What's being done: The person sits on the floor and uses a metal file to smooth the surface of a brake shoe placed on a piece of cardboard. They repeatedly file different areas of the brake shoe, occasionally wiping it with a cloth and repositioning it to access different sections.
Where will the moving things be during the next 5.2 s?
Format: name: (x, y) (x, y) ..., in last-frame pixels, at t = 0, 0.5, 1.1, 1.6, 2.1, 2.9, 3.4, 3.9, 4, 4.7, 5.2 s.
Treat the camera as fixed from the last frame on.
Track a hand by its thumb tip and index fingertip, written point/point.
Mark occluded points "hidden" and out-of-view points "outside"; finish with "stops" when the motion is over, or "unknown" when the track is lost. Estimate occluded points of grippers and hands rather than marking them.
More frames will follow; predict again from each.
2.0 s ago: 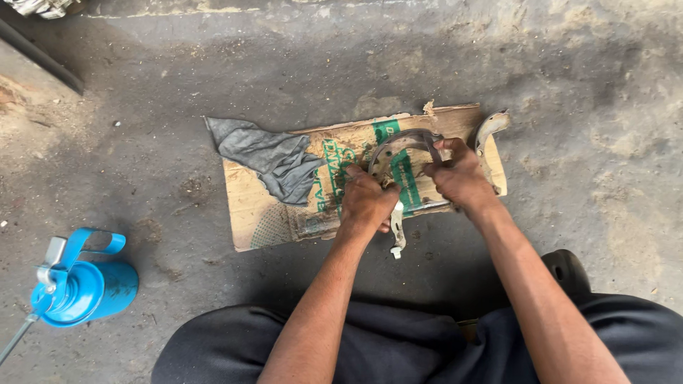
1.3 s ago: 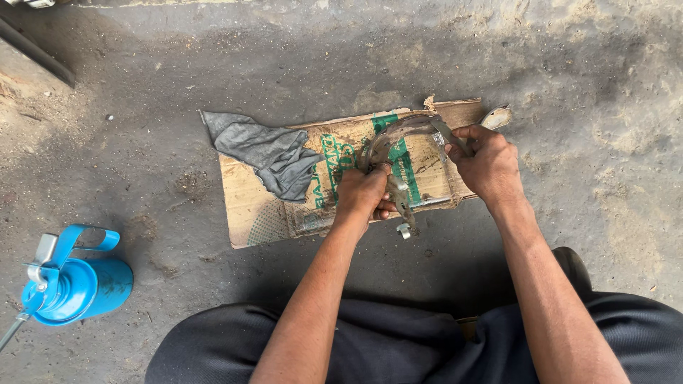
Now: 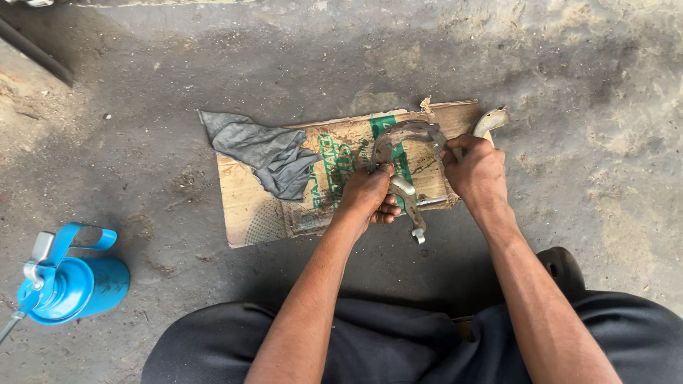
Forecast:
flat metal file blade: (448, 144) (452, 138) (433, 149) (429, 149) (412, 153) (412, 160) (432, 150) (421, 149) (409, 155) (409, 154) (431, 148)
left hand: (389, 165)/(392, 183) (387, 164)/(393, 184) (395, 176)/(392, 199) (392, 174)/(391, 197) (393, 175)/(389, 205) (395, 178)/(389, 209) stops
right hand: (443, 153)/(449, 143) (450, 142)/(456, 130) (430, 159)/(433, 141) (428, 160)/(432, 143) (411, 164)/(412, 153) (407, 173)/(415, 155) (436, 161)/(443, 149) (430, 158)/(429, 159) (420, 167)/(421, 168) (423, 172)/(422, 176) (441, 160)/(447, 163)

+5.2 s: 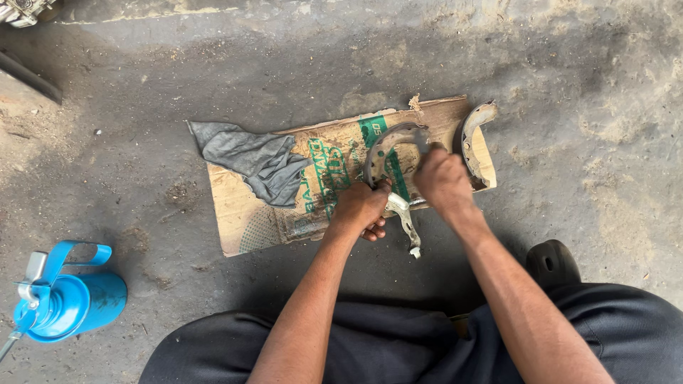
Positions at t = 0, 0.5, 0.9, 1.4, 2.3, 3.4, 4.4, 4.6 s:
flat metal file blade: (422, 145) (425, 144) (422, 144) (408, 148) (414, 152) (395, 141) (391, 149) (404, 140)
left hand: (387, 182)/(381, 212) (386, 181)/(380, 213) (382, 175)/(379, 213) (382, 174)/(379, 213) (376, 176)/(356, 196) (374, 189)/(355, 183) (375, 187)/(361, 174) (380, 187)/(361, 179)
right hand: (432, 157)/(438, 160) (437, 173)/(443, 161) (433, 167)/(439, 162) (418, 157)/(432, 158) (416, 163)/(422, 161) (404, 147)/(422, 156) (393, 161)/(408, 163) (422, 150)/(434, 161)

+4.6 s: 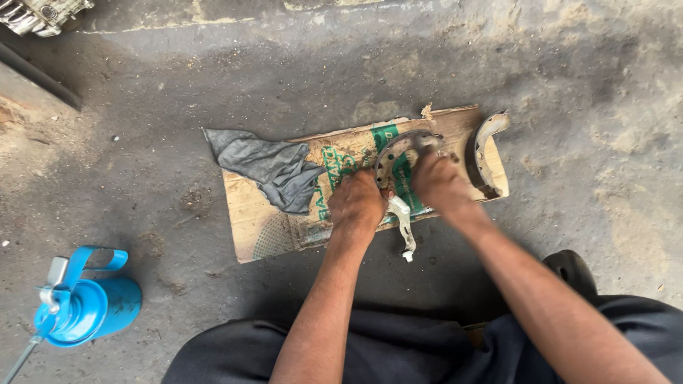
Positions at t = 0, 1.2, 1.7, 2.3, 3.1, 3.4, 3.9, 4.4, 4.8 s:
flat metal file blade: (416, 149) (410, 164) (411, 166) (410, 187) (405, 175) (418, 174) (441, 185) (435, 208) (418, 138)
left hand: (393, 196)/(374, 187) (395, 223)/(377, 149) (386, 215)/(377, 151) (400, 214)/(377, 152) (401, 216)/(377, 154) (401, 216)/(376, 153) (399, 218)/(380, 149) stops
right hand: (435, 159)/(446, 171) (415, 179)/(418, 183) (422, 179)/(425, 186) (418, 195)/(424, 198) (415, 178)/(408, 169) (436, 183)/(408, 163) (460, 173)/(433, 155) (427, 202)/(434, 177) (421, 148)/(411, 138)

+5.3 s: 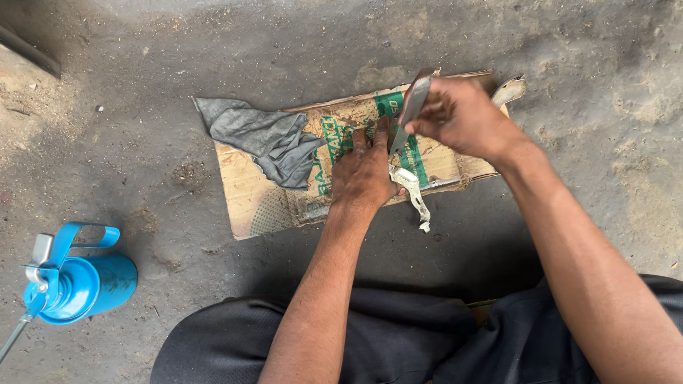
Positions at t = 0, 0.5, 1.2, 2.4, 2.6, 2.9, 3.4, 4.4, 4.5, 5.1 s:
brake shoe with silver lever: (393, 128) (393, 129) (390, 134) (389, 133) (391, 132) (400, 131) (403, 119) (398, 130) (399, 123) (403, 143)
flat metal file blade: (411, 110) (412, 108) (410, 90) (405, 94) (402, 103) (411, 92) (456, 109) (459, 58) (476, 67) (427, 103)
left hand: (404, 193)/(382, 117) (403, 193)/(381, 118) (402, 192)/(382, 119) (401, 191)/(382, 118) (403, 193)/(384, 118) (407, 201)/(390, 114) (413, 196)/(398, 129) (370, 152)/(366, 125) (378, 142)/(369, 118) (395, 168)/(385, 136)
right hand: (409, 130)/(405, 116) (406, 144)/(406, 138) (407, 136)/(409, 132) (406, 138)/(409, 142) (408, 139)/(410, 142) (425, 136)/(419, 135) (477, 141)/(479, 128) (464, 105)/(462, 80) (469, 101)/(466, 70) (445, 121)/(447, 127)

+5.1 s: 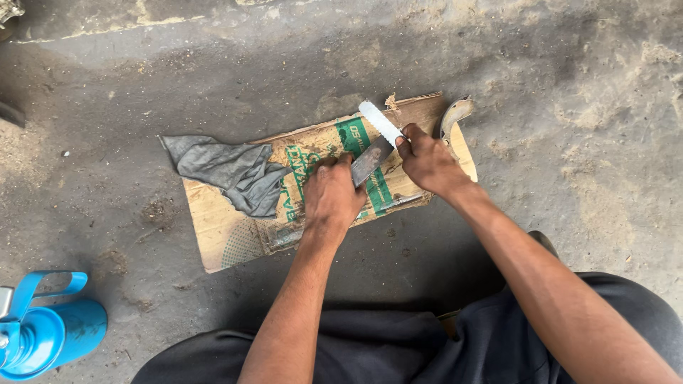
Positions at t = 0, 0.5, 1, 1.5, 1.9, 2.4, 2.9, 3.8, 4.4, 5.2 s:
flat metal file blade: (384, 126) (380, 129) (386, 125) (372, 136) (386, 126) (383, 128) (378, 127) (360, 142) (363, 142) (376, 128)
left hand: (360, 189)/(348, 160) (359, 189)/(349, 154) (355, 188)/(346, 157) (354, 190)/(343, 157) (355, 190)/(343, 162) (355, 190)/(342, 163) (358, 185)/(341, 159) (362, 188)/(352, 161) (364, 196)/(354, 170) (363, 196)/(354, 176)
right hand: (401, 142)/(406, 147) (394, 146)/(405, 147) (401, 145)/(401, 150) (385, 154)/(392, 164) (390, 146)/(393, 162) (391, 152)/(398, 162) (391, 151)/(390, 163) (389, 160)/(399, 166) (385, 160)/(392, 158) (385, 141)/(403, 151)

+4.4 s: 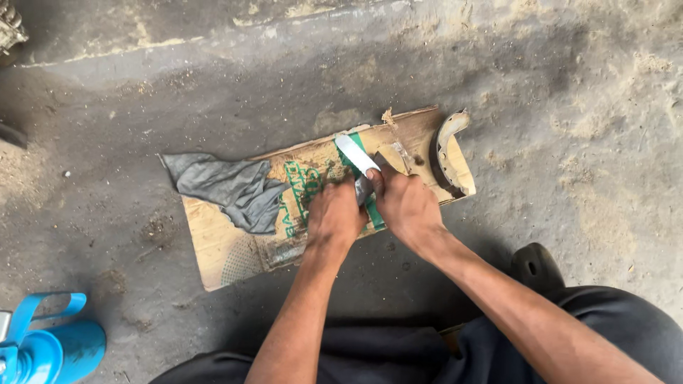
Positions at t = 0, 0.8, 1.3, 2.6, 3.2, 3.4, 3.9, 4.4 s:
flat metal file blade: (360, 157) (373, 143) (370, 147) (377, 141) (381, 145) (381, 153) (385, 142) (392, 128)
right hand: (382, 174)/(389, 172) (382, 156)/(400, 164) (381, 158)/(392, 170) (381, 151)/(398, 175) (386, 157)/(401, 180) (386, 163)/(402, 183) (386, 158)/(408, 176) (394, 144)/(406, 158)

